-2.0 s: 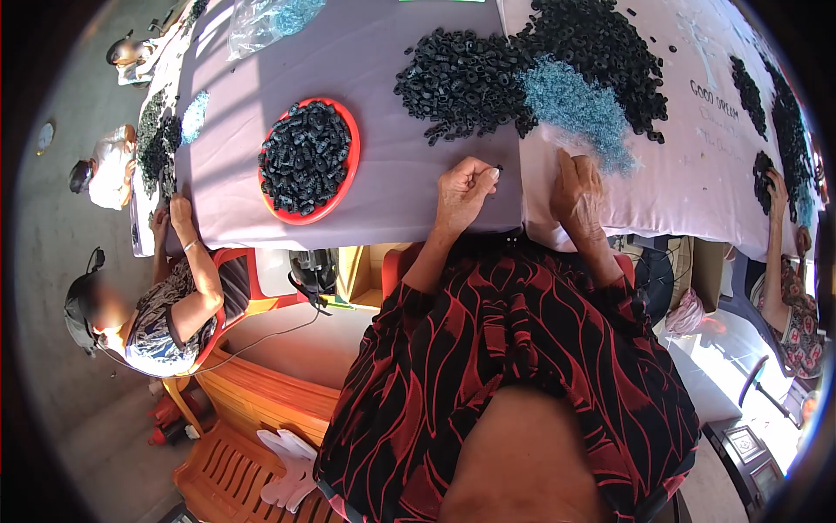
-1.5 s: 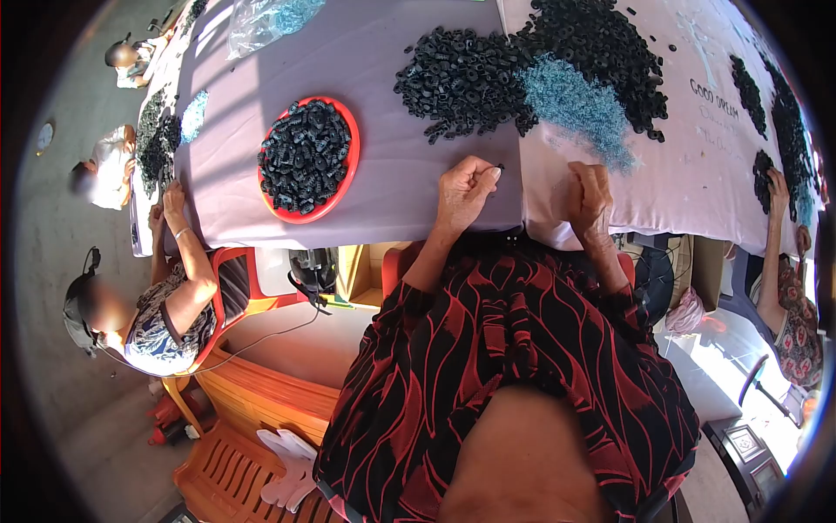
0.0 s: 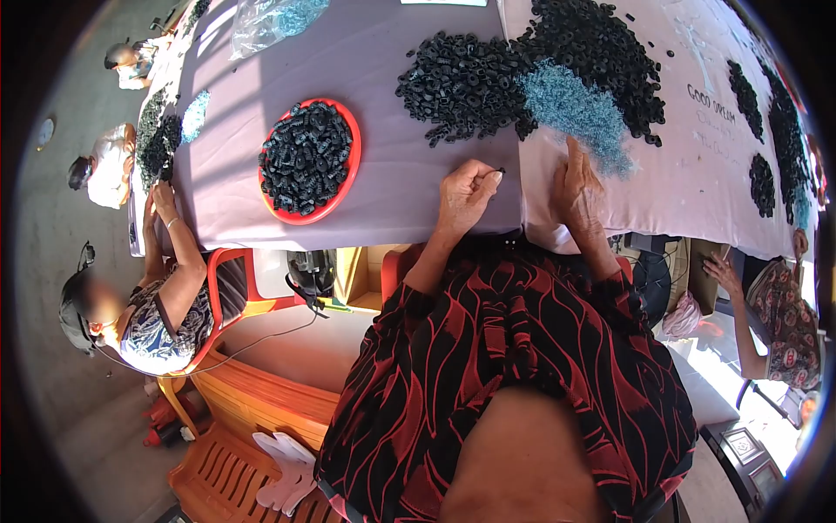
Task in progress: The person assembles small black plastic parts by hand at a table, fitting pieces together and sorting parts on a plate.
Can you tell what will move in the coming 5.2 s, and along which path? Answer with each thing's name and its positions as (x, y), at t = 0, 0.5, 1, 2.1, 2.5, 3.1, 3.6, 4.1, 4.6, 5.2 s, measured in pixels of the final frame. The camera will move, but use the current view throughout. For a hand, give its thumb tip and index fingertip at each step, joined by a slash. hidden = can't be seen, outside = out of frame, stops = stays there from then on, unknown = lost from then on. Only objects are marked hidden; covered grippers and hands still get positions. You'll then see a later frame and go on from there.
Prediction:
right hand: (570, 172)/(576, 150) (569, 183)/(569, 162) (568, 201)/(566, 187) (569, 185)/(576, 160) (563, 185)/(566, 171) (559, 170)/(565, 172) (551, 161)/(558, 161) (545, 153)/(550, 152) (563, 178)/(561, 163) (564, 173)/(561, 155)

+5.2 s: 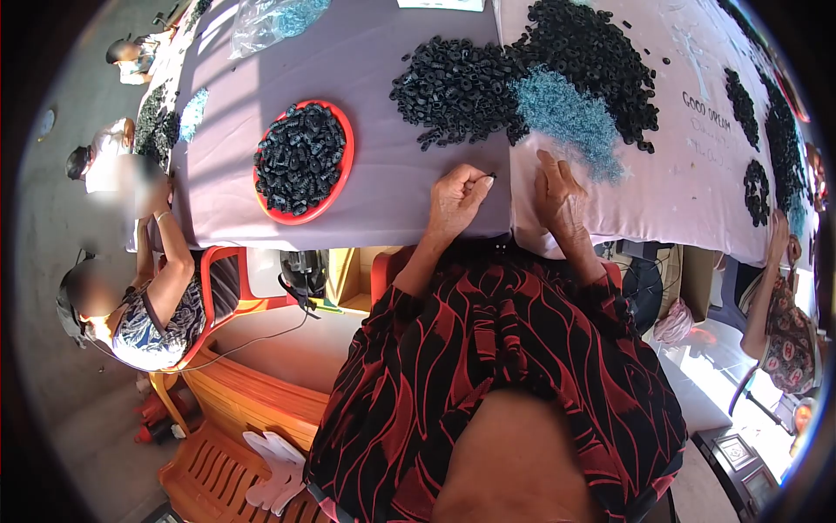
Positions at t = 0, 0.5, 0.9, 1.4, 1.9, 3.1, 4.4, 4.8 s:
small black plastic part: (492, 175) (507, 176) (506, 173) (511, 172) hidden hidden hidden hidden
left hand: (498, 189)/(494, 191) (514, 188)/(508, 191) (513, 184)/(508, 187) (521, 184)/(513, 185) (467, 165)/(461, 167) (344, 145)/(313, 136) (463, 146)/(456, 136) (476, 143)/(472, 139)
right hand: (553, 182)/(550, 164) (552, 171)/(553, 152) (553, 169)/(558, 169) (566, 166)/(571, 168) (565, 161)/(560, 153) (563, 164)/(559, 160) (567, 158)/(562, 153) (576, 153)/(570, 148)

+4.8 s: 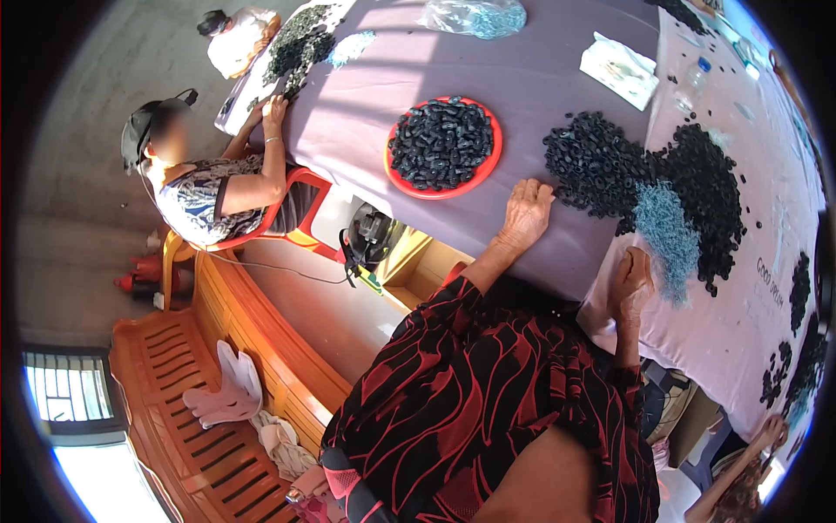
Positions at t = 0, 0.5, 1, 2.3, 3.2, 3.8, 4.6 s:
left hand: (559, 210)/(556, 204) (571, 221)/(560, 215) (577, 237)/(568, 226) (574, 236)/(572, 221) (462, 163)/(437, 138) (461, 159)/(434, 132) (419, 142)/(400, 128)

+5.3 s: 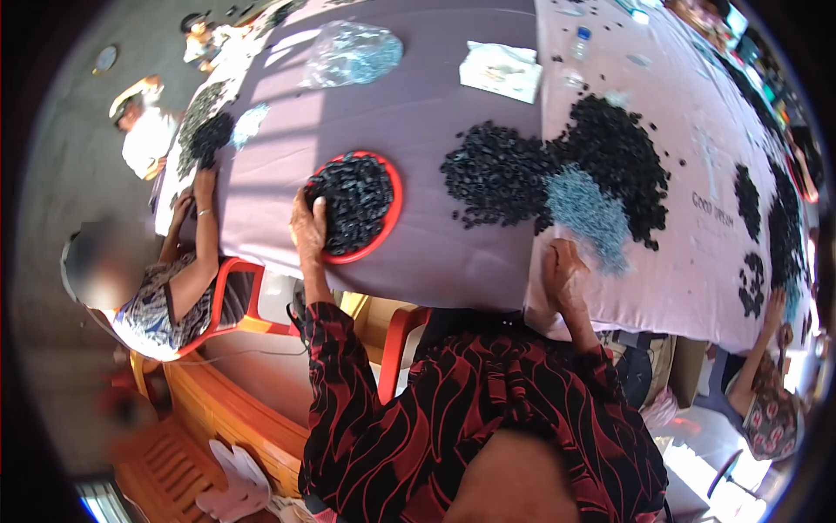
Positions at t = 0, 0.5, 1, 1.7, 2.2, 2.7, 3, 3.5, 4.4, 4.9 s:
left hand: (326, 210)/(308, 199) (309, 216)/(298, 206) (300, 216)/(281, 212) (290, 255)/(286, 264) (317, 260)/(317, 261) (310, 244)/(286, 250) (359, 223)/(307, 220) (351, 189)/(314, 176) (351, 187)/(324, 174) (357, 202)/(331, 189)
right hand: (563, 259)/(563, 255) (549, 269)/(550, 266) (542, 265)/(544, 261) (545, 266)/(548, 263) (560, 264)/(559, 258) (561, 262)/(559, 258) (560, 262)/(558, 256) stops

